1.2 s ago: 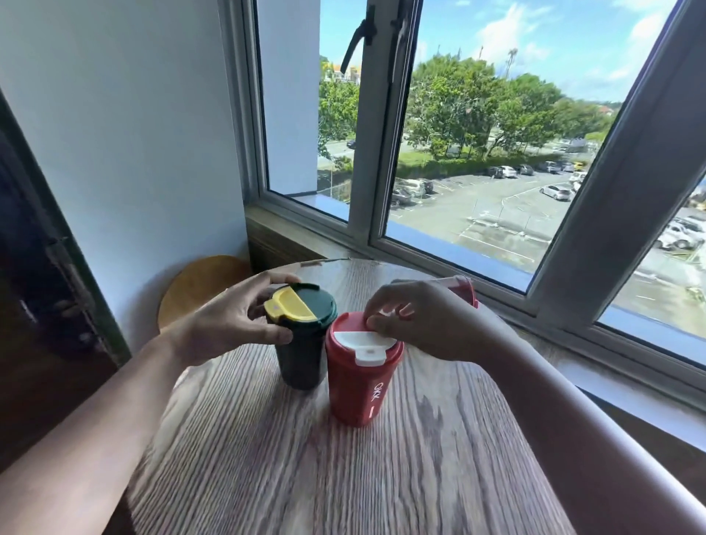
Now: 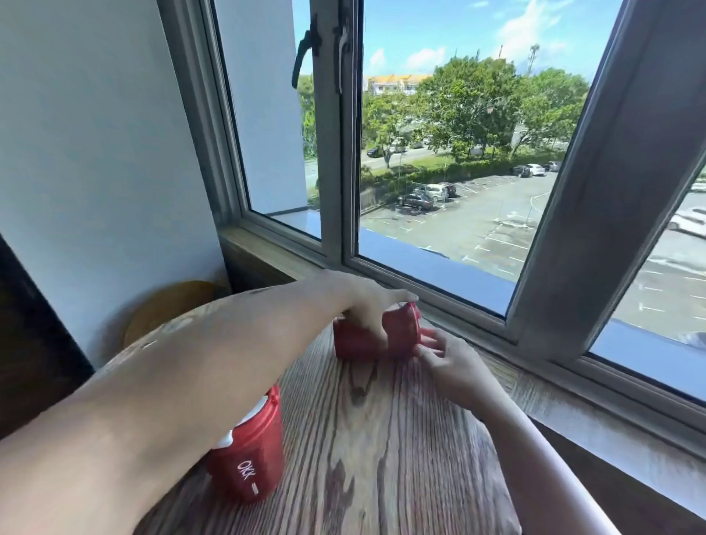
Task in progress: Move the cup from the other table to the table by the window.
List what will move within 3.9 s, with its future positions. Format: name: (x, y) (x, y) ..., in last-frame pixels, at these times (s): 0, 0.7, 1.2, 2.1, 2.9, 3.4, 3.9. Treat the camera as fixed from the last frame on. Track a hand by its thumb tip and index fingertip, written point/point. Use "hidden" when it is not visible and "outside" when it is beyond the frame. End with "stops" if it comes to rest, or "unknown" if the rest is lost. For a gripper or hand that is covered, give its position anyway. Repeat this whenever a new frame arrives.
red travel cup with white lid flap: (377, 333) (301, 314) (251, 318) (263, 338) (256, 341) (260, 339) (239, 347)
dark green travel cup with yellow lid flap: hidden (180, 388) (180, 388) (180, 388) (187, 384) (186, 384) (152, 396)
left hand: (386, 347)/(418, 295) (289, 331)/(314, 276) (243, 305)/(267, 283) (252, 336)/(277, 311) (178, 338)/(177, 327) (190, 323)/(188, 322) (168, 417)/(197, 360)
right hand: (415, 347)/(410, 334) (339, 285)/(327, 288) (276, 302)/(276, 288) (285, 334)/(297, 318) (275, 331)/(283, 320) (268, 334)/(292, 317) (256, 380)/(267, 381)

